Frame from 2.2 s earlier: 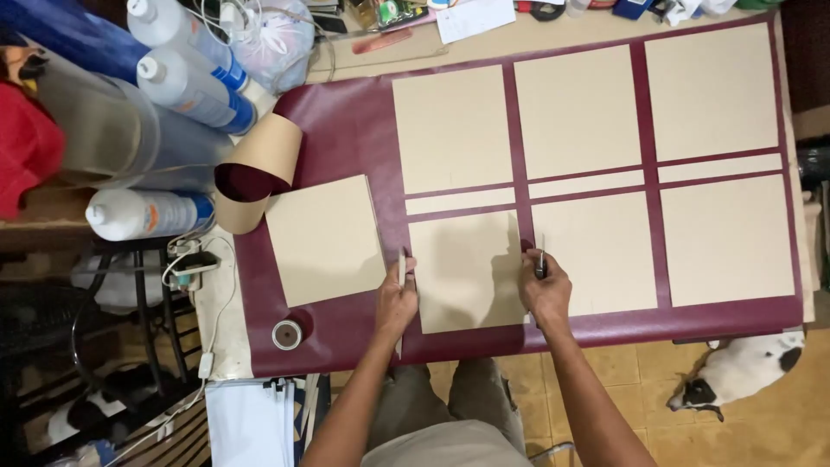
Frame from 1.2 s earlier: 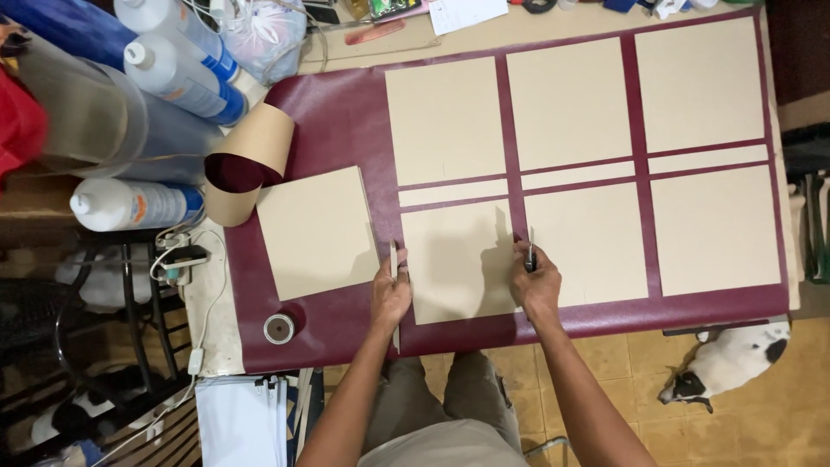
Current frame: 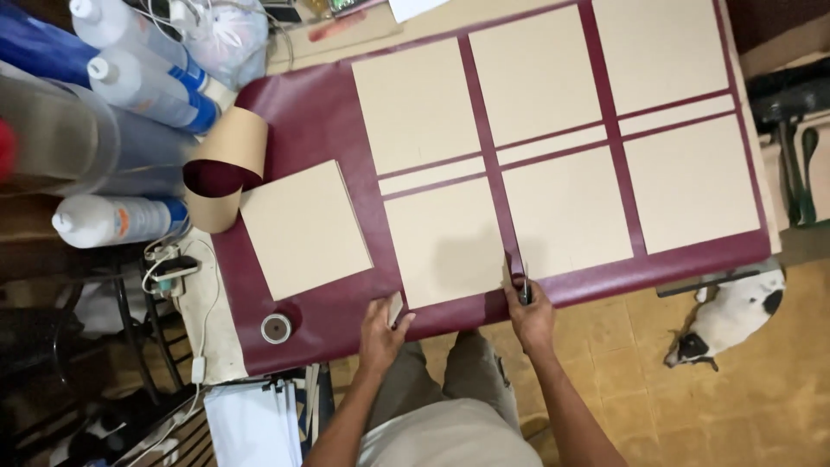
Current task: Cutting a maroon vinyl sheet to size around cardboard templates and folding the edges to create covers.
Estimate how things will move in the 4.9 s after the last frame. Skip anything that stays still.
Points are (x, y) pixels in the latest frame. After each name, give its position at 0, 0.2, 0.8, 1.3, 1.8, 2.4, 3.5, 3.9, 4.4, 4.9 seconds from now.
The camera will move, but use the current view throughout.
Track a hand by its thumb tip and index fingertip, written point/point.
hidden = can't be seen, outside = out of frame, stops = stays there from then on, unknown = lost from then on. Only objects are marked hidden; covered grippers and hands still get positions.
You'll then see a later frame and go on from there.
black utility knife: (525, 288) (525, 288) (523, 290) (490, 150) (478, 128) (478, 129) (501, 176) stops
bundle of narrow cardboard strips: (394, 311) (398, 309) (398, 309) (373, 168) (387, 164) (387, 166) (375, 199) stops
left hand: (411, 317)/(397, 293) (409, 312)/(398, 294) (409, 313)/(402, 293) (379, 171)/(382, 164) (382, 186)/(382, 168) (379, 184)/(383, 171) (380, 215)/(378, 197) stops
right hand: (503, 287)/(512, 284) (506, 286)/(513, 283) (508, 288)/(511, 285) (474, 152)/(477, 144) (468, 136)/(467, 124) (468, 134)/(466, 122) (488, 181)/(486, 165) stops

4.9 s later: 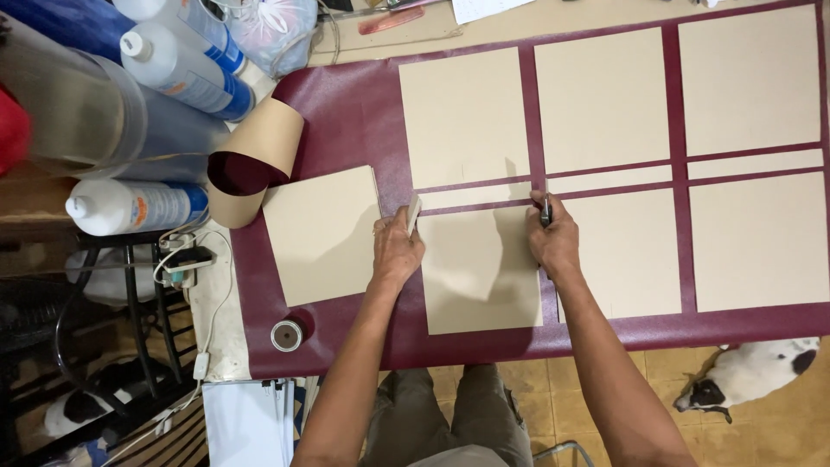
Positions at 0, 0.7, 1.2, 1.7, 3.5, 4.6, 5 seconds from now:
black utility knife: (545, 209) (562, 270) (558, 284) (581, 299) outside (403, 83) (396, 81)
bundle of narrow cardboard strips: (412, 215) (407, 286) (409, 306) (404, 309) (340, 216) (360, 26) (353, 21)
left hand: (411, 232)/(416, 218) (416, 282)/(423, 270) (415, 304)/(421, 290) (412, 309)/(418, 293) (337, 240)/(330, 246) (377, 46)/(370, 67) (367, 53)/(360, 69)
right hand: (533, 209)/(532, 193) (541, 274)/(544, 265) (541, 286)/(545, 278) (562, 291)/(567, 285) outside/(583, 462) (406, 104)/(414, 73) (399, 102)/(405, 72)

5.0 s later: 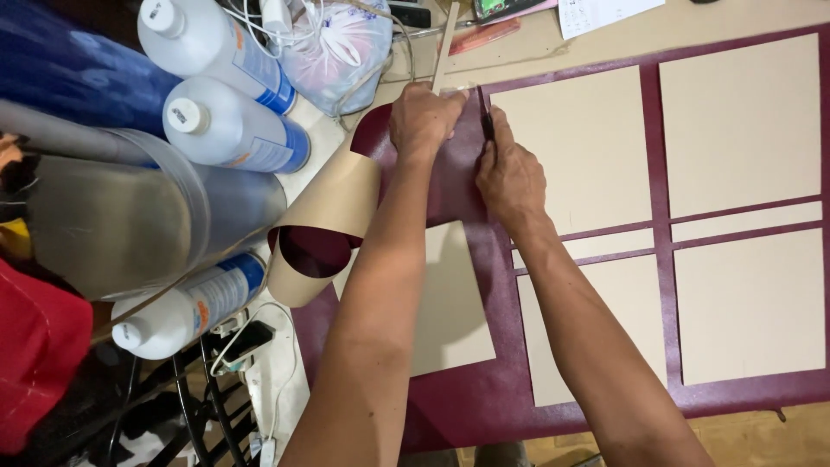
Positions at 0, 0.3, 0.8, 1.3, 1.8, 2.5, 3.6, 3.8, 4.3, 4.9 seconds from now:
black utility knife: (486, 121) (485, 121) (482, 126) (488, 152) (495, 184) (501, 224) (504, 252) (507, 272) (507, 278) (513, 307)
bundle of narrow cardboard strips: (444, 54) (446, 53) (444, 55) (444, 58) (444, 67) (440, 86) (447, 226) (446, 227) (459, 224) (456, 217)
left hand: (461, 93)/(449, 112) (471, 85)/(446, 108) (471, 87)/(439, 104) (470, 87)/(443, 105) (472, 86)/(443, 103) (463, 96)/(442, 93) (469, 274)/(441, 260) (467, 274)/(440, 257) (485, 262)/(440, 246) (487, 255)/(429, 236)
right hand: (492, 146)/(495, 108) (491, 143)/(491, 105) (490, 155)/(484, 129) (499, 175)/(495, 141) (503, 213)/(500, 177) (509, 257)/(508, 220) (509, 280)/(505, 245) (513, 298)/(508, 263) (515, 305)/(510, 270) (521, 332)/(516, 296)

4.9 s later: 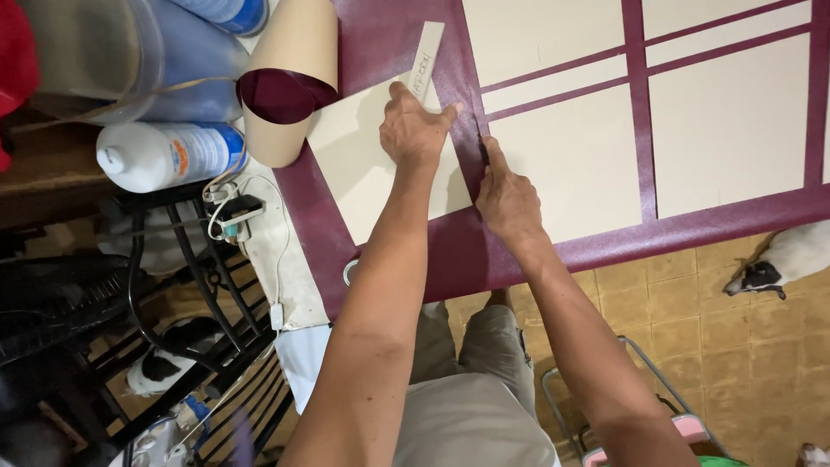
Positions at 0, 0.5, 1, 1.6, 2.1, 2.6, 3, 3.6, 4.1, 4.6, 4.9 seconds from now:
black utility knife: (484, 148) (492, 173) (499, 203) (504, 237) (509, 259) (512, 279) (515, 284) (525, 280) (545, 254) (536, 255) (538, 268)
bundle of narrow cardboard strips: (423, 65) (425, 64) (421, 78) (420, 92) (418, 85) (420, 73) (422, 75) (421, 81) (415, 215) (444, 262) (446, 255)
left hand: (458, 103)/(399, 91) (457, 104)/(400, 90) (459, 103)/(402, 91) (461, 106)/(404, 94) (460, 105)/(402, 92) (459, 106)/(400, 93) (460, 104)/(402, 94) (460, 106)/(400, 93) (457, 237)/(411, 226) (484, 273)/(468, 278) (492, 261)/(464, 261)
right hand: (492, 170)/(487, 138) (498, 200)/(495, 164) (503, 229)/(502, 194) (510, 264)/(514, 234) (513, 288)/(518, 257) (519, 311)/(521, 278) (525, 318)/(523, 281) (548, 307)/(535, 272) (568, 274)/(532, 258) (565, 266)/(549, 261) (583, 282)/(541, 267)

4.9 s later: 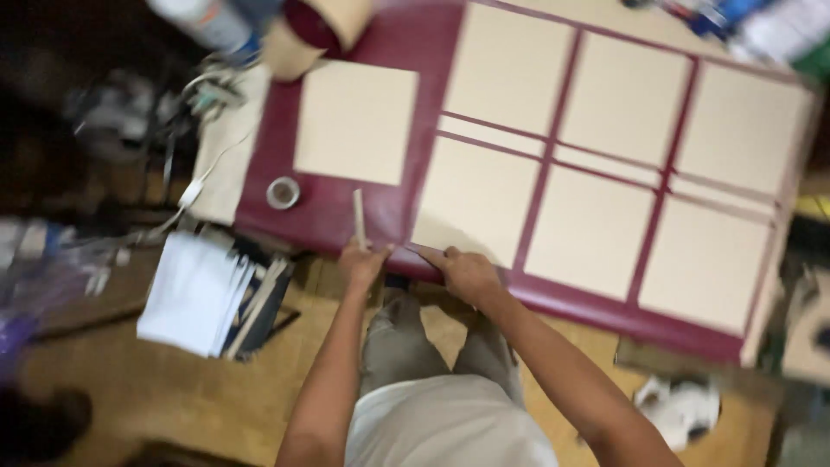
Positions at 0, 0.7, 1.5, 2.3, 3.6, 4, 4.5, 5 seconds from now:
black utility knife: (418, 249) (417, 247) (445, 256) (504, 271) (588, 296) (612, 300) (644, 310) (669, 316)
right hand: (444, 275)/(420, 252) (454, 265)/(422, 245) (481, 272)/(454, 258) (537, 288)/(506, 273) (625, 323)/(587, 290) (655, 332)/(618, 302) (690, 341)/(648, 309) (714, 344)/(673, 314)

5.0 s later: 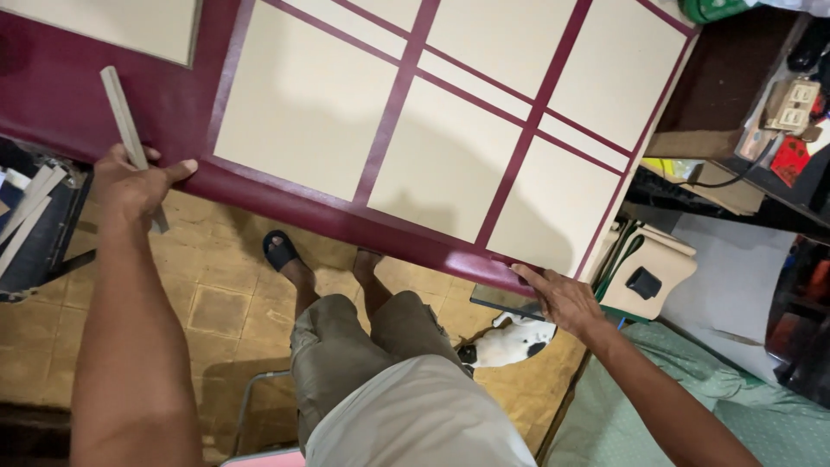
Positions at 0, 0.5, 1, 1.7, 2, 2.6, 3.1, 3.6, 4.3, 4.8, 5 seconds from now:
black utility knife: (514, 266) (531, 273) (551, 281) (583, 292) (584, 295) (594, 372) (487, 377) (565, 133) outside stops
bundle of narrow cardboard strips: (128, 131) (125, 128) (125, 129) (124, 132) (123, 131) (90, 134) (253, 21) outside outside stops
left hand: (195, 163)/(156, 164) (192, 164)/(155, 165) (191, 165)/(154, 164) (192, 167)/(149, 163) (191, 168)/(149, 163) (149, 161)/(128, 163) (254, 60)/(237, 67) (519, 4)/outside outside outside outside
right hand: (546, 294)/(517, 264) (560, 298)/(536, 269) (578, 307)/(553, 276) (602, 316)/(585, 288) (612, 322)/(592, 290) (590, 385)/(591, 373) (483, 388)/(493, 371) (547, 147)/(569, 124) (587, 19)/outside stops

